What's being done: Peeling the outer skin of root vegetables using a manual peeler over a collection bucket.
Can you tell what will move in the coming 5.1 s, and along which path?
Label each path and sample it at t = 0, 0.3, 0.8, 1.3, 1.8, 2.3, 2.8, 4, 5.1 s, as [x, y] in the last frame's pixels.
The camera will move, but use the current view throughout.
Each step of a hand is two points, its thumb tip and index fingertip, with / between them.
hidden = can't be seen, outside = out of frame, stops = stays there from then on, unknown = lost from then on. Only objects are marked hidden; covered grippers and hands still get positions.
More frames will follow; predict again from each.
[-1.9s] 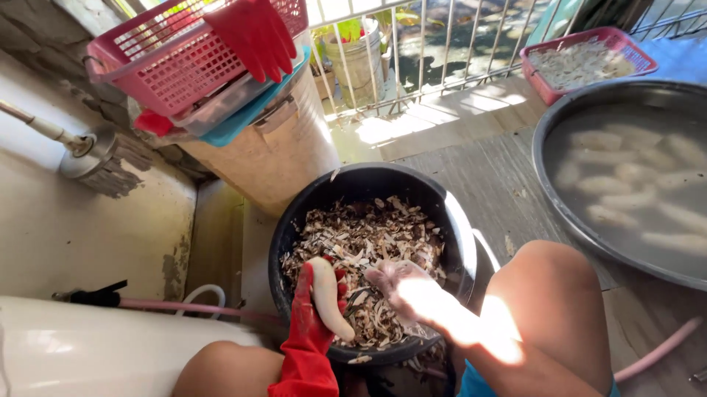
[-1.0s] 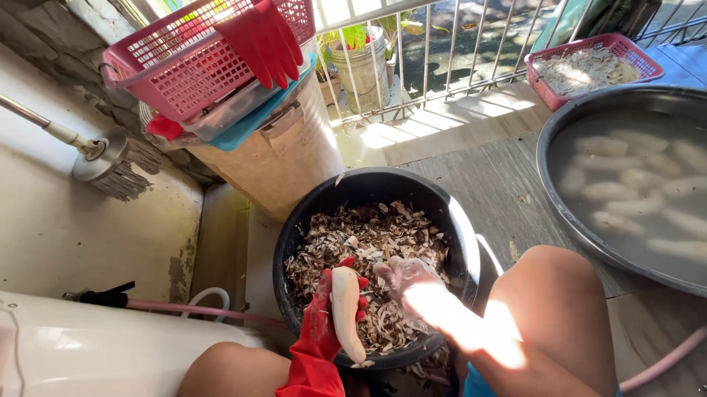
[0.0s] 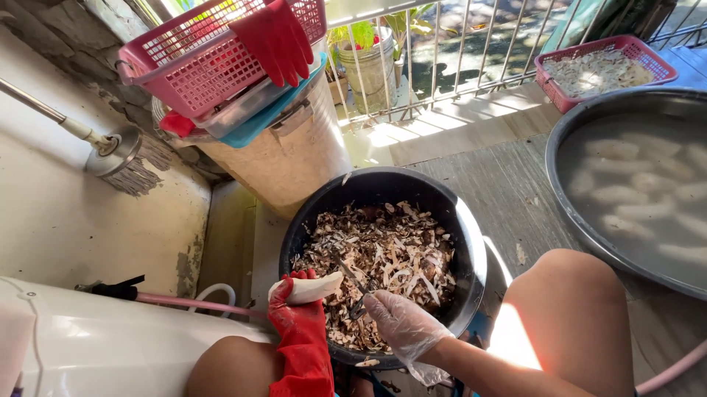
peeled white root vegetable: [307, 289] [308, 288] [342, 285] [382, 257] [343, 256] [343, 256] [333, 245] hidden hidden
yellow-handled peeler: [358, 282] [354, 283] [389, 265] [408, 244] [408, 248] [364, 251] [343, 240] [644, 235] [413, 157]
left hand: [290, 283]/[287, 280] [289, 282]/[286, 279] [346, 272]/[344, 265] [398, 296]/[381, 268] [409, 321]/[403, 307] [285, 241]/[281, 229] [286, 217]/[283, 206] [298, 238]/[290, 229] [437, 271]/[423, 254]
right hand: [361, 297]/[379, 320] [357, 303]/[372, 318] [374, 267]/[381, 286] [398, 251]/[401, 244] [392, 253]/[396, 256] [359, 261]/[362, 264] [330, 258]/[339, 247] [618, 227]/[627, 228] [421, 181]/[429, 165]

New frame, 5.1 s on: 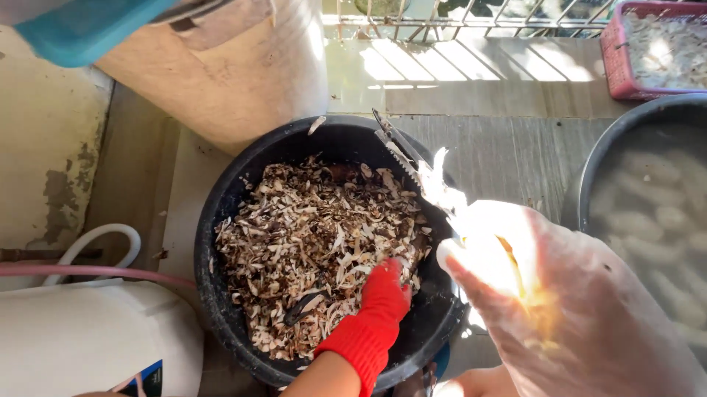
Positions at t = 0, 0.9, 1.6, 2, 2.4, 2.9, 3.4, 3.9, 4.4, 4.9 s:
yellow-handled peeler: [453, 207] [423, 253] outside outside [279, 357] [272, 391] [312, 360] [316, 352] [318, 361] [352, 333]
brown-skinned root vegetable: hidden [399, 304] [281, 369] [268, 331] [274, 356] [274, 344] [292, 358] [282, 345] [286, 345] [302, 369]
left hand: [407, 288]/[395, 259] [399, 320]/[399, 277] [227, 340]/[264, 320] [227, 304]/[274, 289] [244, 330]/[288, 315] [243, 313]/[296, 306] [308, 372]/[298, 305] [302, 373]/[293, 318] [301, 361]/[294, 323] [324, 383]/[315, 345]
right hand: [457, 271]/[478, 235] [449, 285]/[420, 275] outside outside [296, 375]/[295, 379] outside/[286, 387] outside/[320, 351] [324, 378]/[349, 378] [334, 354]/[331, 393] [354, 362]/[357, 370]

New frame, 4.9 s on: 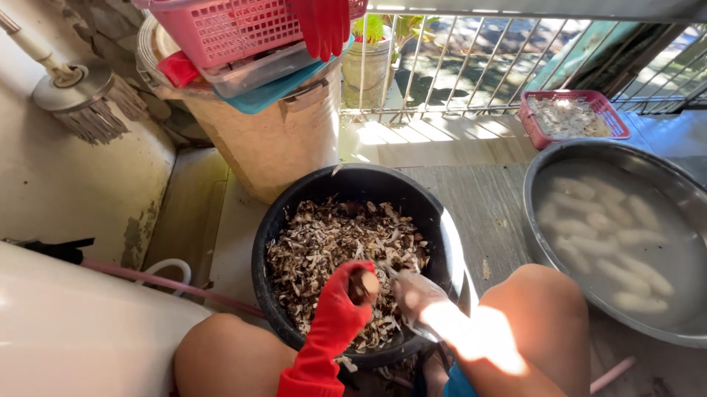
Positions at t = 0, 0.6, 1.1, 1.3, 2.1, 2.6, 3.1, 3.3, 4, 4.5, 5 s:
yellow-handled peeler: [390, 272] [387, 262] [360, 279] [370, 283] [394, 278] [325, 298] [339, 251] [374, 224] [399, 257] [418, 274] [418, 274]
brown-skinned root vegetable: [362, 286] [357, 271] [364, 286] [361, 287] [348, 275] [341, 281] [340, 279] [349, 289] [335, 272] [321, 276] [318, 278]
left hand: [377, 296]/[371, 266] [348, 286]/[337, 263] [375, 312]/[365, 285] [373, 309]/[362, 277] [354, 280]/[359, 268] [324, 276]/[337, 262] [319, 279]/[336, 262] [334, 266]/[354, 265] [333, 266]/[329, 255] [319, 269]/[312, 263] [318, 270]/[307, 267]
right hand: [393, 291]/[395, 300] [379, 261]/[377, 269] [387, 286]/[397, 290] [390, 291]/[410, 297] [394, 275]/[398, 287] [361, 296]/[359, 311] [357, 286]/[357, 283] [361, 271]/[375, 288] [392, 290]/[387, 294] [337, 313]/[347, 319] [365, 302]/[363, 309]

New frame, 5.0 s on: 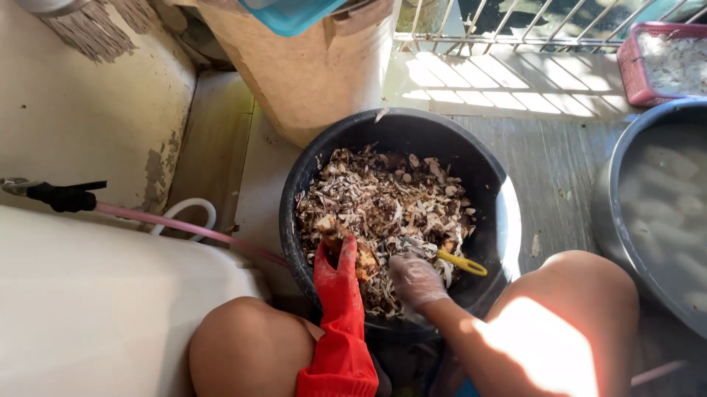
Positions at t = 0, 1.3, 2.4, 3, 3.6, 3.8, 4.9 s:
brown-skinned root vegetable: [348, 249] [392, 245] [368, 237] [371, 245] [386, 262] [366, 246] [369, 241]
black peeler: hidden [423, 239] [383, 285] [380, 256] [397, 244] [386, 282] [386, 280]
left hand: [349, 242]/[336, 234] [377, 238]/[383, 221] [348, 230]/[361, 218] [358, 235]/[363, 223] [374, 246]/[393, 237] [347, 233]/[370, 225] [350, 235]/[363, 225]
right hand: [397, 273]/[395, 280] [435, 256]/[430, 239] [392, 304]/[403, 264] [405, 287]/[400, 255] [408, 265]/[400, 259] [397, 295]/[395, 267] [395, 300]/[399, 260]

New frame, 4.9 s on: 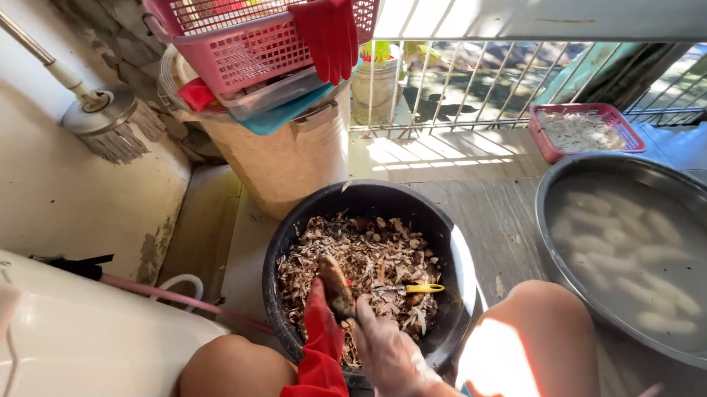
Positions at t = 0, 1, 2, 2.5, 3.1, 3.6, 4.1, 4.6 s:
brown-skinned root vegetable: [336, 288] [330, 288] [344, 285] [349, 289] [331, 278] [318, 244] [322, 240] [342, 250]
black peeler: [348, 313] [339, 318] [354, 288] [359, 261] [348, 306] [344, 269] [340, 229] [352, 218]
left hand: [318, 284]/[331, 276] [317, 281]/[321, 273] [332, 282]/[342, 269] [332, 283]/[344, 271] [314, 273]/[327, 260] [306, 236]/[310, 224] [311, 237]/[311, 224] [324, 240]/[330, 225]
right hand: [356, 329]/[357, 296] [348, 326]/[352, 302] [362, 301]/[363, 282] [367, 281]/[356, 275] [359, 322]/[356, 285] [347, 279]/[353, 243] [348, 246]/[356, 217] [361, 235]/[351, 218]

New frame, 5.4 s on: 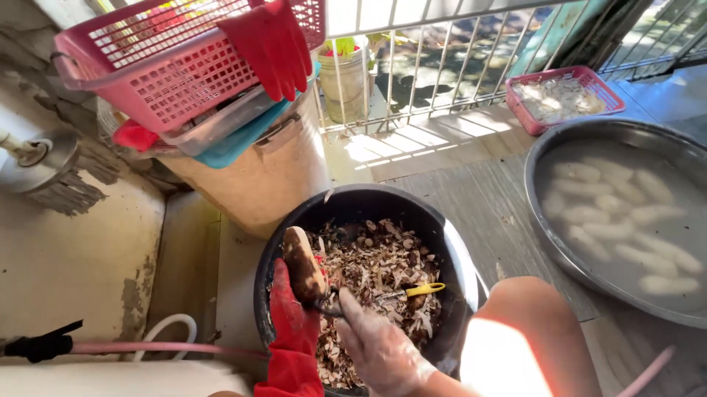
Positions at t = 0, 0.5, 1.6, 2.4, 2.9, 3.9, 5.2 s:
brown-skinned root vegetable: [305, 267] [315, 272] [318, 273] [323, 273] [354, 291] [342, 277] [324, 276]
black peeler: [330, 310] [340, 309] [333, 314] [348, 287] [372, 256] [350, 276] [348, 282]
left hand: [284, 263]/[307, 252] [300, 263]/[318, 250] [296, 268]/[304, 253] [303, 263]/[323, 251] [338, 276]/[348, 261] [329, 273]/[331, 256] [311, 276]/[317, 257]
right hand: [344, 316]/[339, 285] [351, 312]/[350, 277] [344, 323]/[345, 288] [357, 297]/[359, 266] [376, 271]/[390, 244] [364, 295]/[366, 264] [355, 301]/[348, 281]

